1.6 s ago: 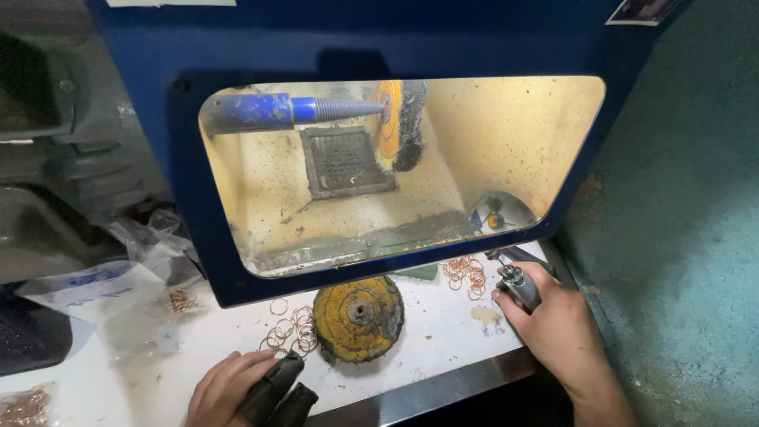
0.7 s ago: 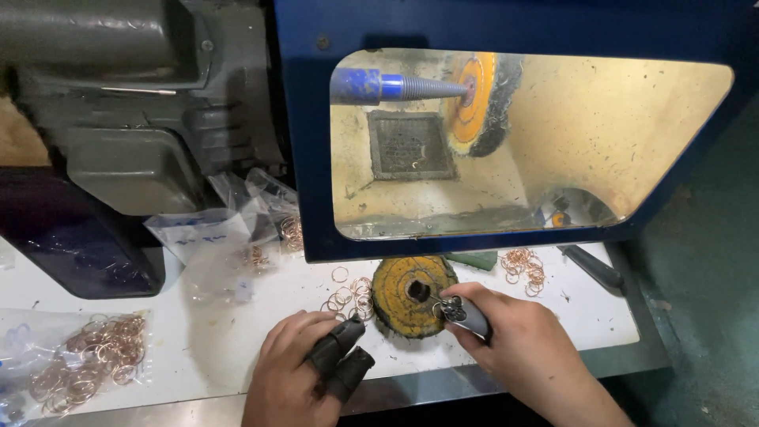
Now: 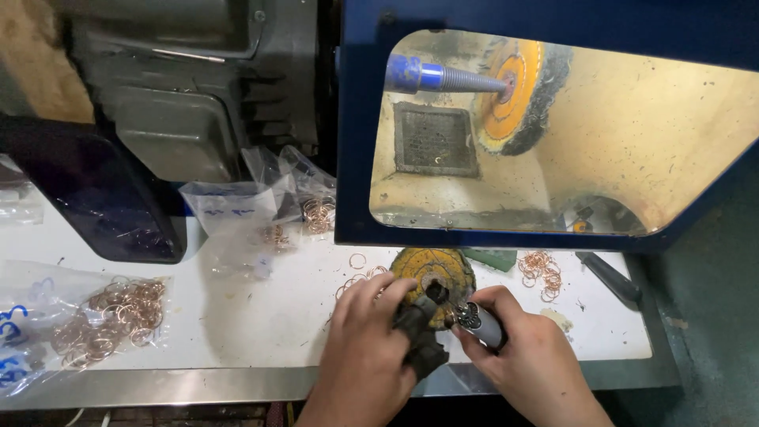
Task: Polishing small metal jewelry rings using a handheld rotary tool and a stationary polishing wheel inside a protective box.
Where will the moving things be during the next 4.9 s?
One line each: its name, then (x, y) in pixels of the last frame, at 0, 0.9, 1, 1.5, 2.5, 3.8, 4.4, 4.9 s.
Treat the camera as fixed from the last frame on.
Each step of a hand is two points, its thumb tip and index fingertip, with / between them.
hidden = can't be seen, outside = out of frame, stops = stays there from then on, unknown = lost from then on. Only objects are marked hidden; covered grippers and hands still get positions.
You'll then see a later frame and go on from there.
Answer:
gray handheld rotary tool: (480, 324) (553, 307) (588, 295) (575, 297) (574, 312) (501, 302) stops
small copper ring: hidden hidden hidden hidden (538, 310) (474, 307) hidden hidden
left hand: (421, 350)/(412, 308) (440, 343)/(432, 311) (436, 340)/(435, 304) (431, 338)/(433, 301) (443, 337)/(438, 300) (446, 337)/(440, 300) (444, 340)/(436, 306) (439, 341)/(436, 306)
right hand: (460, 335)/(474, 308) (523, 309)/(535, 292) (556, 301)/(578, 280) (550, 299)/(570, 280) (543, 323)/(566, 295) (481, 316)/(491, 283) stops

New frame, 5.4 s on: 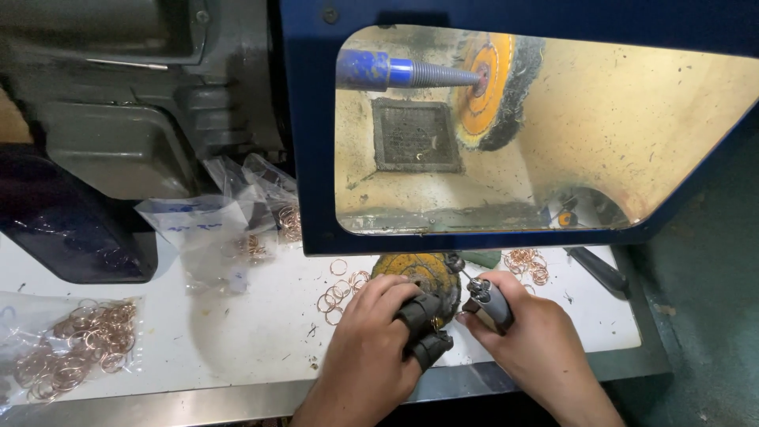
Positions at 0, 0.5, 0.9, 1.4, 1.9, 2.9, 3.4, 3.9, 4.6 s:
gray handheld rotary tool: (490, 304) (501, 296) (490, 287) (487, 288) (470, 302) (482, 298) (480, 293) (480, 293) (511, 298)
small copper ring: hidden (455, 300) (445, 294) (445, 300) (443, 317) (438, 323) (433, 327) (429, 326) (439, 326)
right hand: (466, 323)/(481, 284) (473, 303)/(476, 276) (460, 299)/(475, 266) (455, 308)/(476, 269) (450, 319)/(456, 276) (452, 320)/(469, 271) (439, 328)/(469, 269) (435, 329)/(470, 269) (495, 308)/(518, 286)

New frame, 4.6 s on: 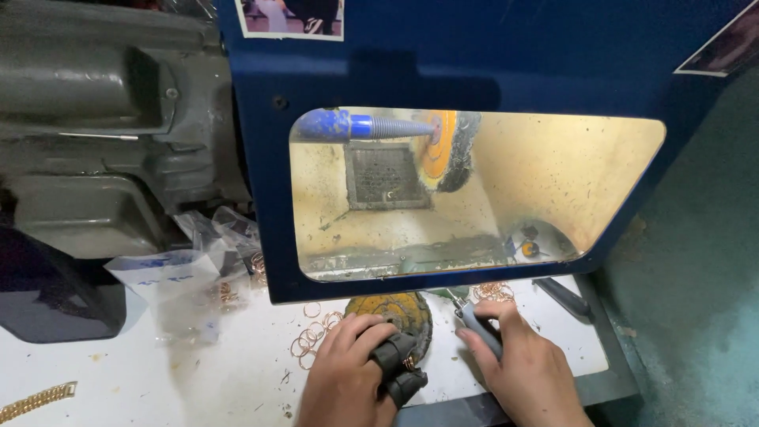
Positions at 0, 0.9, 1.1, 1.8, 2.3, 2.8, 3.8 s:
gray handheld rotary tool: (480, 327) (490, 338) (466, 360) (457, 359) stops
left hand: (406, 386)/(398, 352) (407, 377)/(395, 343) (399, 376)/(394, 339) (397, 371)/(401, 340) (402, 366)/(405, 342) (399, 369)/(402, 337) (395, 367)/(400, 343)
right hand: (467, 339)/(487, 315) (476, 350)/(490, 321) (449, 374)/(460, 344) (437, 378)/(449, 343) stops

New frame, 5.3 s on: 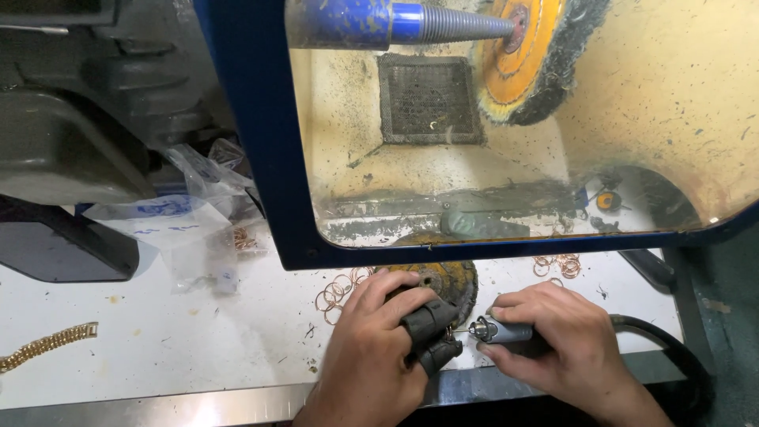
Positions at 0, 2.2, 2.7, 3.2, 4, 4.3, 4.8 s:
gray handheld rotary tool: (504, 331) (552, 308) hidden hidden hidden hidden hidden
left hand: (435, 341)/(439, 310) (335, 352)/(301, 288) (286, 330)/(293, 294) (311, 360)/(322, 326) (401, 349)/(414, 333) (400, 349)/(413, 331) (408, 368)/(417, 337)
right hand: (480, 349)/(496, 317) (522, 305)/(558, 288) unknown

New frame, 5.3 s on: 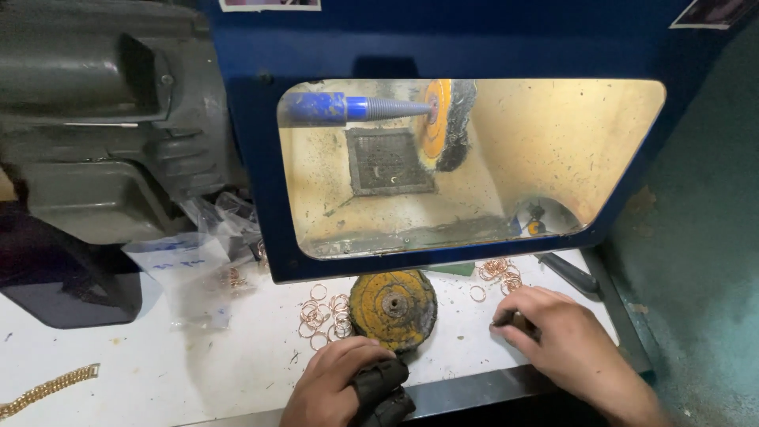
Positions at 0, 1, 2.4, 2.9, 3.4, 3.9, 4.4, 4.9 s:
small copper ring: (495, 327) hidden (414, 337) (411, 333) (412, 339) stops
left hand: (409, 402)/(393, 360) (402, 382)/(391, 331) (396, 375)/(391, 323) (395, 377)/(387, 321) (394, 376)/(396, 320) (405, 360)/(399, 332) (405, 360)/(402, 325) (405, 373)/(401, 333)
right hand: (500, 334)/(498, 328) (461, 344)/(454, 330) (415, 349)/(418, 336) (420, 346)/(421, 335) (415, 348)/(423, 343) (443, 337)/(426, 328) (449, 352)/(417, 344) (503, 309)/(500, 291)

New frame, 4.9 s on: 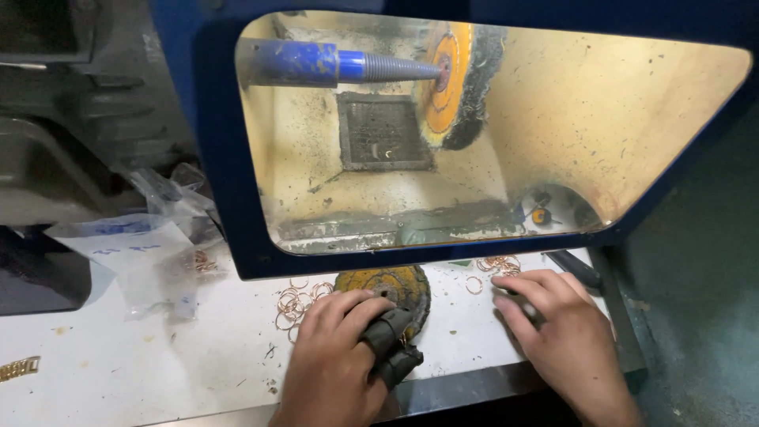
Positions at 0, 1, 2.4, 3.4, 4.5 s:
small copper ring: (473, 285) (425, 308) (415, 327) (409, 337) (412, 329)
right hand: (500, 303)/(497, 283) (446, 323)/(424, 308) (415, 329)/(427, 306) (440, 321)/(447, 317) (420, 333)/(428, 335)

